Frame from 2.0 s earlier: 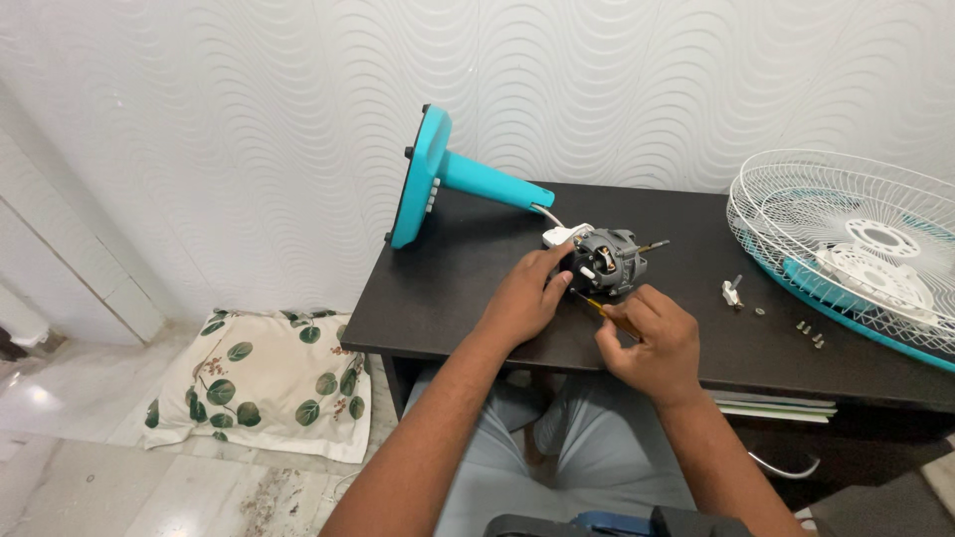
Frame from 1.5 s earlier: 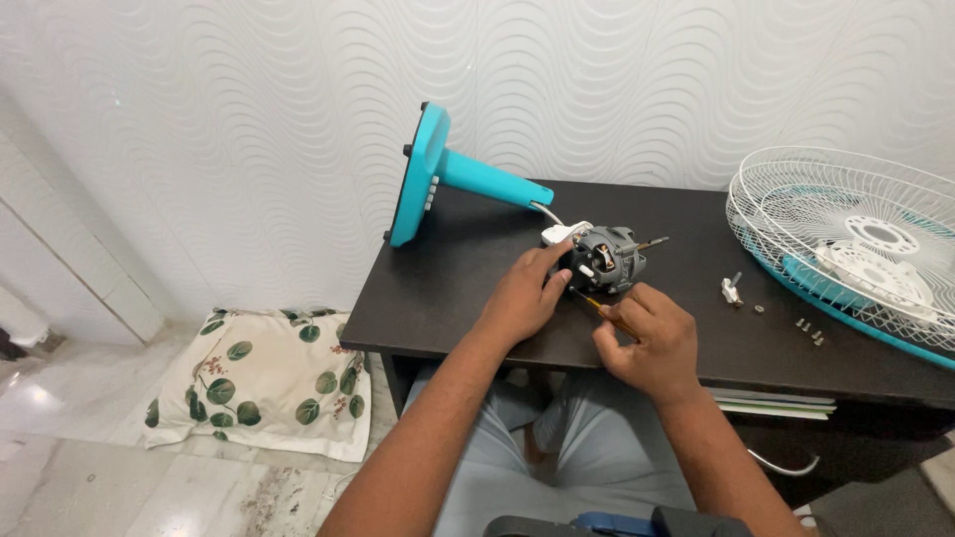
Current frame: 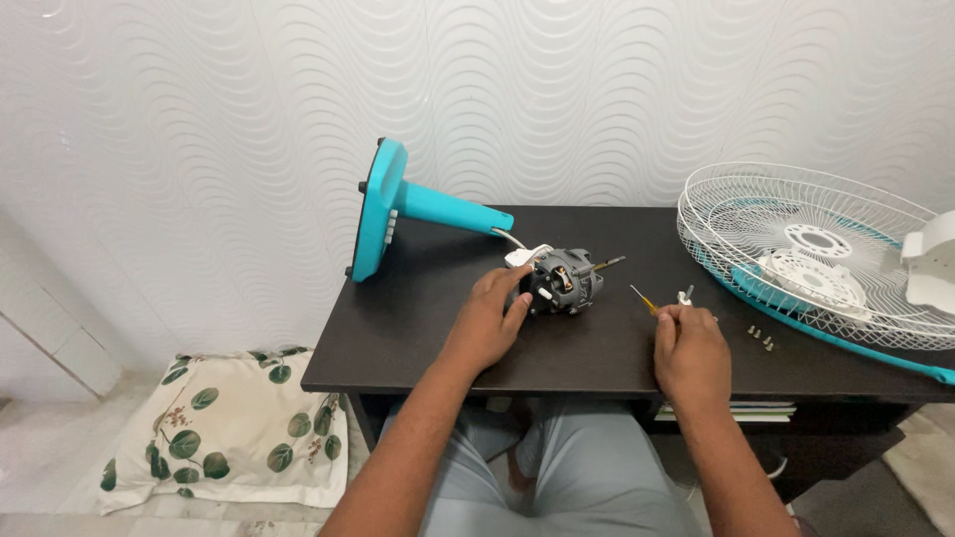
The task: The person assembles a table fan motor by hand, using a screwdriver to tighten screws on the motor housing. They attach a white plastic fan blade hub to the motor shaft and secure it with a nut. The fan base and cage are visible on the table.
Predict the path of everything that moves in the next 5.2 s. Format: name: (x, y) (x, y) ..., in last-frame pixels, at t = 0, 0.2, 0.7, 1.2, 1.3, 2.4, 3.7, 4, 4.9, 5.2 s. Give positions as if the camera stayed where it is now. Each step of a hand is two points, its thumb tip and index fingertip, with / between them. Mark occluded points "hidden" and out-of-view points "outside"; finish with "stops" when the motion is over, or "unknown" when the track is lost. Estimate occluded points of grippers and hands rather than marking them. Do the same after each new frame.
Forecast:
yellow screwdriver: (652, 307) (647, 318) (658, 314) (662, 327) (663, 328) (668, 319) (662, 326) stops
white plastic motor cover: (934, 263) (934, 263) (934, 263) (934, 263) (934, 263) (934, 263) outside (631, 242) (455, 282) (450, 285)
left hand: (529, 299)/(526, 265) (529, 301)/(525, 266) (533, 301)/(528, 273) (533, 300)/(525, 268) (540, 305)/(526, 270) (537, 302)/(524, 274) (531, 287)/(518, 267) (516, 271)/(511, 261) (403, 262)/(426, 260) (395, 261)/(425, 261)
right hand: (664, 316)/(665, 319) (660, 314)/(667, 322) (669, 319)/(668, 316) (648, 322)/(666, 335) (650, 318)/(667, 331) (662, 342)/(670, 330) outside (694, 270)/(679, 250) (617, 277)/(622, 256) (574, 245)/(610, 272)

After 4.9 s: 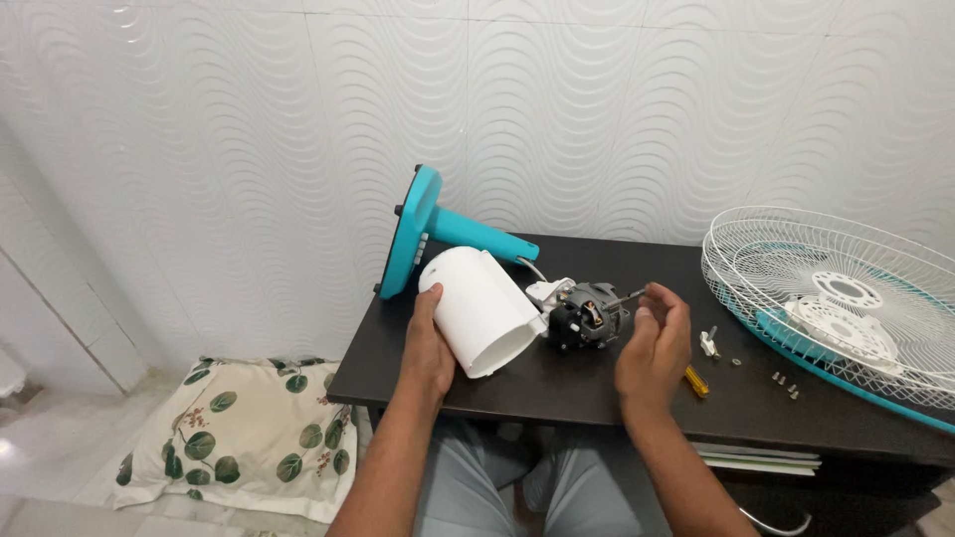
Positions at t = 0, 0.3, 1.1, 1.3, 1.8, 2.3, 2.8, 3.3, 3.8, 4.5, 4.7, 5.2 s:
grey metal fan motor: (588, 316) (580, 316) (588, 324) (610, 317) (607, 325) (599, 329) (586, 326) (580, 321) (587, 324) stops
white plastic motor cover: (482, 309) (476, 311) (476, 312) (481, 310) (492, 297) (501, 297) (464, 294) (487, 297) (486, 290) (746, 211) (891, 242) (874, 272)
left hand: (433, 286)/(453, 284) (425, 284)/(452, 285) (421, 286)/(455, 281) (428, 283)/(446, 285) (453, 277)/(433, 282) (461, 278)/(442, 281) (422, 285)/(407, 289) (441, 283)/(432, 286) (435, 285)/(432, 294) (497, 303)/(492, 292) (504, 308)/(499, 296) (523, 316)/(506, 302)
right hand: (643, 315)/(648, 295) (598, 280)/(632, 308) (590, 301)/(635, 300) (633, 291)/(625, 294) (632, 300)/(624, 300) (620, 302)/(617, 303) (586, 302)/(619, 306) (581, 296)/(620, 293) (589, 305)/(630, 283) (746, 277)/(756, 272) (874, 282)/(888, 279) (892, 310)/(913, 308)

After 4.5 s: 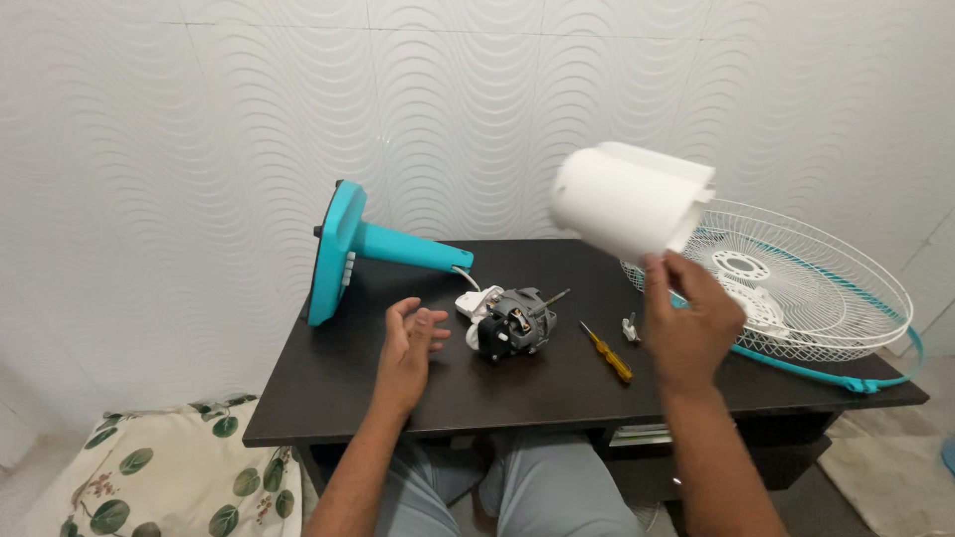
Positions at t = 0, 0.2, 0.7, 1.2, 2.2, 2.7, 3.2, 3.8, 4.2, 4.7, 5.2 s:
grey metal fan motor: (516, 324) (516, 324) (516, 324) (516, 324) (520, 325) (528, 336) (518, 329) (510, 345) (522, 334) stops
white plastic motor cover: (630, 200) (761, 214) (756, 241) (748, 261) stops
left hand: (424, 311)/(420, 300) (432, 315)/(428, 303) (452, 321)/(436, 308) (460, 323)/(442, 312) (489, 371)/(478, 334) (486, 368)/(485, 357) (485, 357)/(444, 287) (487, 372)/(473, 312) (504, 379)/(472, 323) (502, 372)/(486, 327) (501, 372)/(486, 329)
right hand: (648, 259)/(657, 253) (757, 250)/(767, 246) (777, 272)/(792, 268) (613, 307)/(607, 295) (516, 350)/(549, 300) (518, 352)/(546, 303) (515, 375)/(561, 285) (502, 386)/(522, 301) (516, 372)/(543, 297) (516, 372)/(541, 296) (619, 331)/(659, 288)

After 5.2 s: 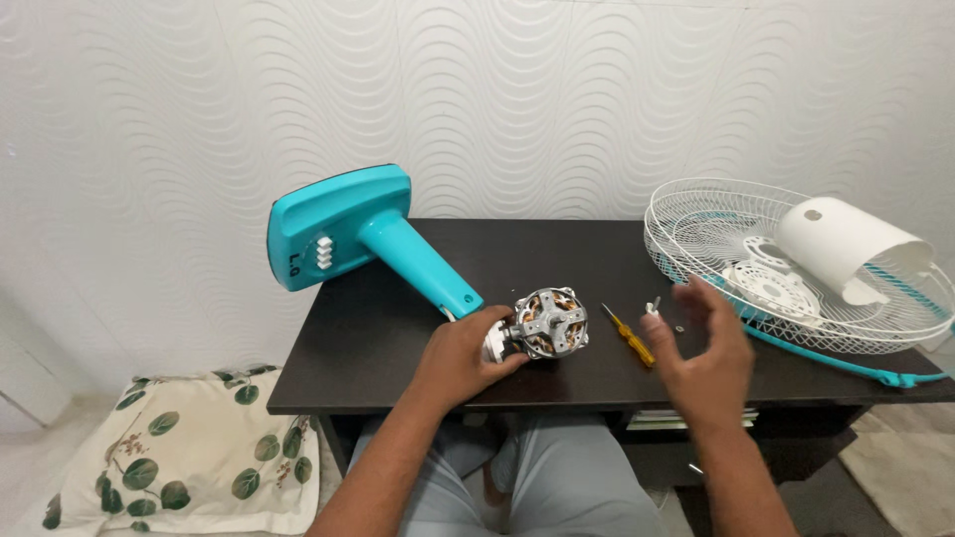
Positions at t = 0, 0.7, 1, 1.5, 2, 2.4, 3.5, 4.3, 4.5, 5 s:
grey metal fan motor: (551, 324) (551, 324) (551, 326) (550, 326) (518, 320) (497, 341) (493, 342) stops
round white slotted motor plate: (773, 291) (773, 295) (774, 296) (765, 185) (576, 329) (558, 335) (553, 331) stops
right hand: (648, 322)/(693, 279) (741, 282)/(770, 287) (752, 284)/(766, 282) (816, 154)/(824, 168) (591, 250)/(576, 266) (584, 273)/(579, 279) (606, 300)/(590, 284) (529, 381)/(589, 296) (528, 376)/(585, 299) (537, 347)/(581, 296)

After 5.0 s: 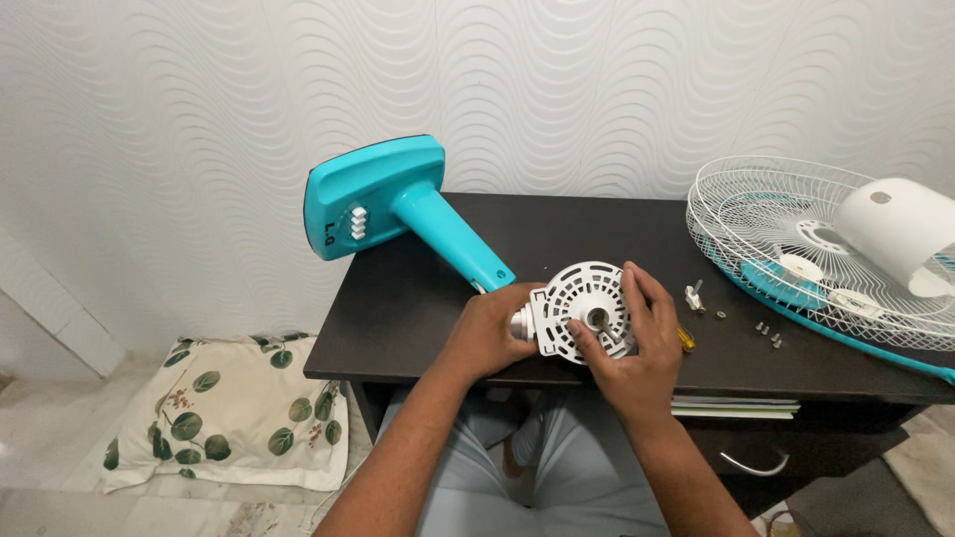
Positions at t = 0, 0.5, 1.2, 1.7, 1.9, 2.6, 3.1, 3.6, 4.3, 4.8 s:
left hand: (546, 340)/(549, 290) (549, 339)/(547, 292) (547, 342)/(544, 292) (548, 357)/(544, 300) (548, 361)/(543, 302) (555, 357)/(542, 298) (547, 369)/(539, 300) (553, 328)/(539, 310) (552, 338)/(539, 310) (553, 337)/(538, 314)

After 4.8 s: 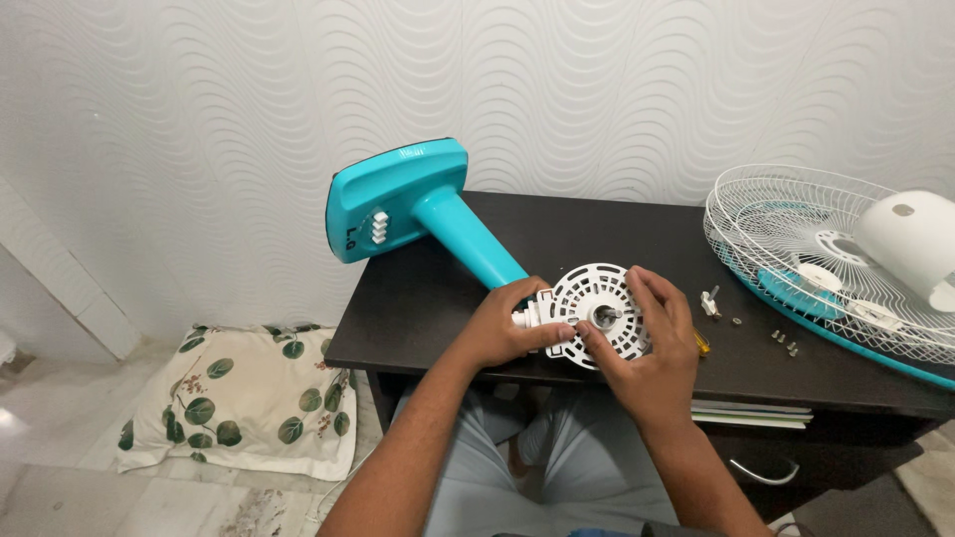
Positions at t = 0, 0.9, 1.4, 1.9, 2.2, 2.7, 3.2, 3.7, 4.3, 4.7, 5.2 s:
grey metal fan motor: (527, 315) (560, 278) (512, 369) (511, 375) (522, 375) (507, 379) (508, 382) (508, 381) (516, 390) stops
round white slotted motor plate: (597, 315) (591, 320) (587, 330) (580, 327) (579, 326) (574, 329) (571, 326) (572, 326) (556, 320) stops
left hand: (569, 334)/(554, 311) (566, 316)/(545, 321) (558, 324)/(557, 334) (548, 326)/(556, 330) (553, 324)/(532, 315) (580, 308)/(577, 298) (584, 307)/(571, 317) (581, 306)/(567, 312) (557, 296)/(554, 303) stops
right hand: (584, 325)/(629, 273) (577, 334)/(621, 277) (571, 343)/(629, 279) (565, 340)/(617, 278) (565, 339)/(613, 276) (561, 342)/(608, 273) (561, 342)/(595, 272) (560, 343)/(594, 271) (562, 335)/(589, 278) (582, 304)/(573, 288) (584, 303)/(572, 288)

